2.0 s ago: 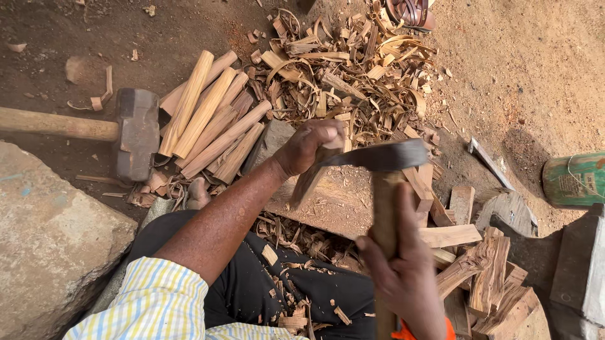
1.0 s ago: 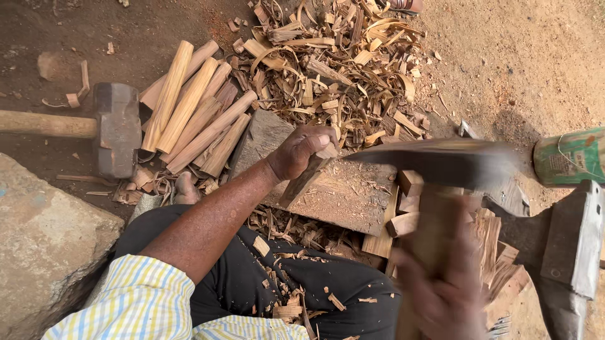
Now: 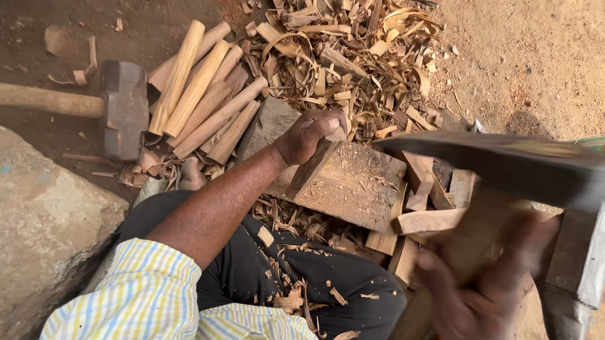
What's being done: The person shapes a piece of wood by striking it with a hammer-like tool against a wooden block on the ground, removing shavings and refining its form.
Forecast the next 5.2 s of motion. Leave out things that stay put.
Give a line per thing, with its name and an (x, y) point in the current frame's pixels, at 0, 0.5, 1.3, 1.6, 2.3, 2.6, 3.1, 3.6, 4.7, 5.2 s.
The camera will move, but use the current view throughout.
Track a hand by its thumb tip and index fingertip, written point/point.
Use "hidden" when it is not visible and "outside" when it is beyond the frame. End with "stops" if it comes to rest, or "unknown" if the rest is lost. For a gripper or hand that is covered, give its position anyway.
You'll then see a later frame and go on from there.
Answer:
steel adze with wooden handle: (493, 208) (384, 190) (390, 184) (506, 204) (393, 185) (442, 195) (462, 192) (386, 190) (448, 204) (423, 205)
faceted brown wood piece: (315, 164) (313, 159) (311, 160) (313, 159) (311, 161) (311, 159) (311, 155) (311, 150) (308, 156) (307, 154)
left hand: (333, 125)/(339, 140) (320, 113)/(331, 135) (327, 116)/(332, 136) (329, 116)/(332, 133) (329, 120)/(335, 137) (323, 113)/(331, 131) (323, 111)/(329, 130) (320, 100)/(332, 122) (317, 107)/(322, 127) (313, 107)/(325, 124)
right hand: (429, 260)/(534, 216) (365, 247)/(395, 193) (366, 236)/(413, 183) (442, 254)/(551, 217) (367, 237)/(395, 186) (401, 251)/(469, 201) (413, 250)/(494, 201) (368, 248)/(400, 195) (395, 255)/(460, 212) (387, 252)/(442, 208)

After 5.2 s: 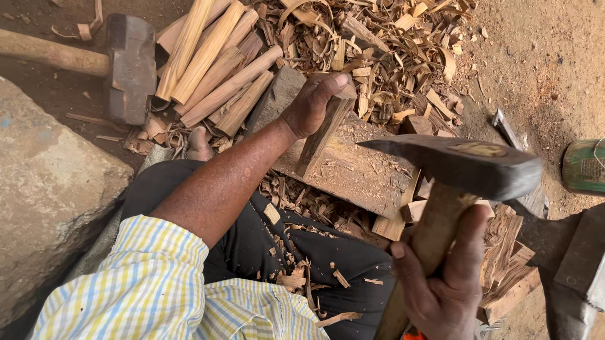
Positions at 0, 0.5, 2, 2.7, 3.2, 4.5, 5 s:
steel adze with wooden handle: (451, 203) (417, 200) (384, 166) (453, 184) (434, 181) (333, 186) (331, 187)
left hand: (339, 82)/(348, 104) (340, 78)/(347, 101) (351, 86)/(356, 114) (347, 79)/(356, 107) (344, 79)/(353, 105) (335, 75)/(348, 99) (333, 67)/(347, 93)
right hand: (402, 248)/(475, 209) (381, 244)/(431, 201) (358, 222)/(401, 165) (401, 239)/(482, 190) (391, 231)/(457, 182) (333, 223)/(351, 179) (332, 227)/(344, 181)

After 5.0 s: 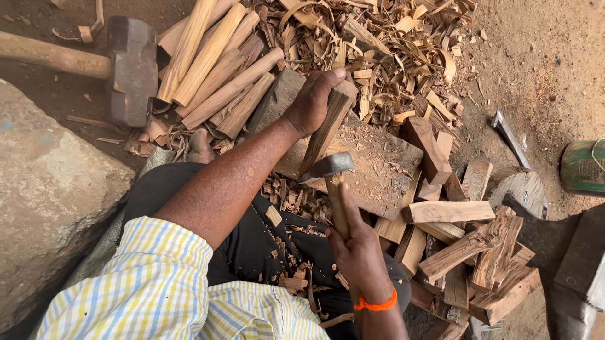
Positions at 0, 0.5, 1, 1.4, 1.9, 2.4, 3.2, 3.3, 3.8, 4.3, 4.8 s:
steel adze with wooden handle: (335, 189) (426, 180) (469, 177) (380, 168) (419, 240) (410, 169) (427, 172) (546, 207) (499, 188) (483, 188) (448, 189)
faceted brown wood piece: (328, 130) (332, 133) (332, 137) (327, 130) (356, 203) (345, 120) (334, 138) (335, 133) (335, 131) stops
left hand: (337, 70)/(351, 96) (349, 78)/(359, 103) (356, 84)/(359, 112) (347, 79)/(353, 107) (380, 153)/(384, 178) (377, 72)/(388, 89) (359, 85)/(357, 114) (354, 84)/(359, 114) (352, 78)/(363, 100) (348, 77)/(358, 106) (345, 72)/(355, 101)
right hand: (335, 229)/(347, 183) (390, 237)/(440, 186) (416, 234)/(500, 179) (358, 218)/(400, 173) (371, 188)/(426, 146) (374, 202)/(426, 159) (387, 225)/(447, 172) (455, 255)/(577, 222) (434, 248)/(531, 204) (424, 242)/(513, 196) (405, 237)/(477, 198)

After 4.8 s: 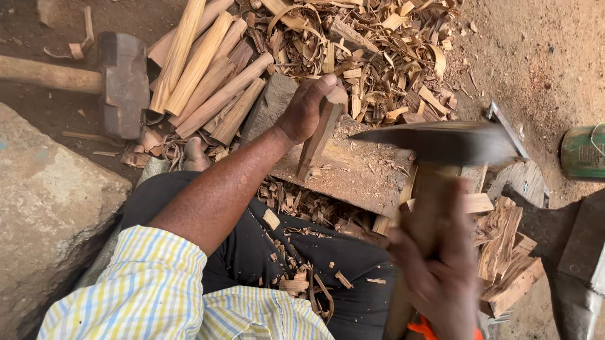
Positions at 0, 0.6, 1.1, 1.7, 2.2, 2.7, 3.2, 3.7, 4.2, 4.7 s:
steel adze with wooden handle: (437, 182) (465, 197) (410, 196) (349, 195) (362, 200) (353, 197) (423, 175) (421, 173) (409, 173) (405, 178)
left hand: (327, 79)/(342, 106) (324, 79)/(338, 104) (319, 73)/(335, 100) (336, 82)/(322, 98) (349, 89)/(325, 90) (327, 77)/(341, 102) (333, 92)/(342, 114) (338, 96)/(344, 121) (335, 92)/(344, 116) (334, 88)/(344, 110)
right hand: (400, 234)/(464, 189) (403, 248)/(476, 205) (384, 242)/(428, 198) (339, 234)/(359, 186) (348, 239)/(371, 192) (346, 239)/(365, 190) (379, 223)/(434, 167) (385, 222)/(413, 170) (380, 221)/(405, 179) (373, 222)/(396, 176)

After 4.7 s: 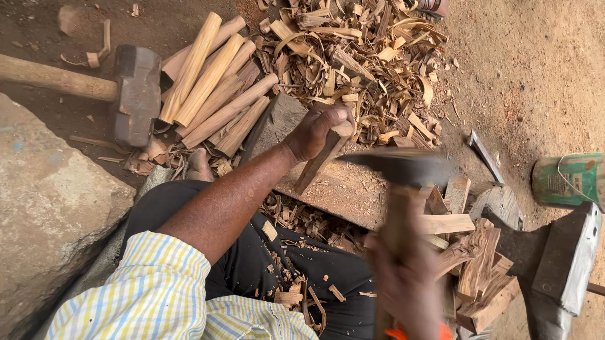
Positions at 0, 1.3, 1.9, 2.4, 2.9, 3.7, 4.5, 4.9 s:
steel adze with wooden handle: (405, 200) (440, 201) (450, 219) (427, 220) (353, 210) (444, 212) (357, 198) (358, 194)
faceted brown wood piece: (321, 160) (319, 151) (316, 153) (316, 148) (313, 146) (322, 156) stops
left hand: (342, 112)/(348, 132) (332, 103)/(344, 122) (331, 103)/(341, 122) (329, 99)/(339, 117) (317, 75)/(333, 108) (337, 111)/(344, 131) (334, 111)/(340, 133) (331, 101)/(343, 124)
right hand: (372, 240)/(397, 198) (399, 246)/(464, 203) (407, 267)/(481, 234) (388, 259)/(446, 219) (347, 247)/(368, 202) (381, 245)/(425, 191) (344, 244)/(371, 192) (339, 238)/(369, 187)

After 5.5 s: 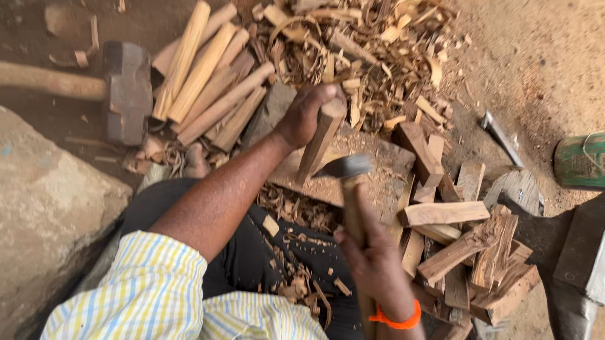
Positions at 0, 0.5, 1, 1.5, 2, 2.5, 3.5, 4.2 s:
steel adze with wooden handle: (352, 192) (361, 194) (367, 191) (334, 195) (357, 200) (359, 203) (431, 192) (360, 184)
left hand: (327, 91)/(338, 114) (327, 89)/(340, 109) (326, 89)/(339, 108) (321, 84)/(334, 102) (316, 74)/(331, 105) (325, 79)/(337, 98) (342, 103)/(348, 123) (340, 105)/(347, 126)
right hand: (346, 235)/(362, 184) (357, 237)/(382, 187) (358, 237)/(382, 185) (328, 238)/(342, 189) (345, 241)/(364, 196) (351, 243)/(371, 198) (383, 240)/(429, 199) (352, 235)/(379, 184)

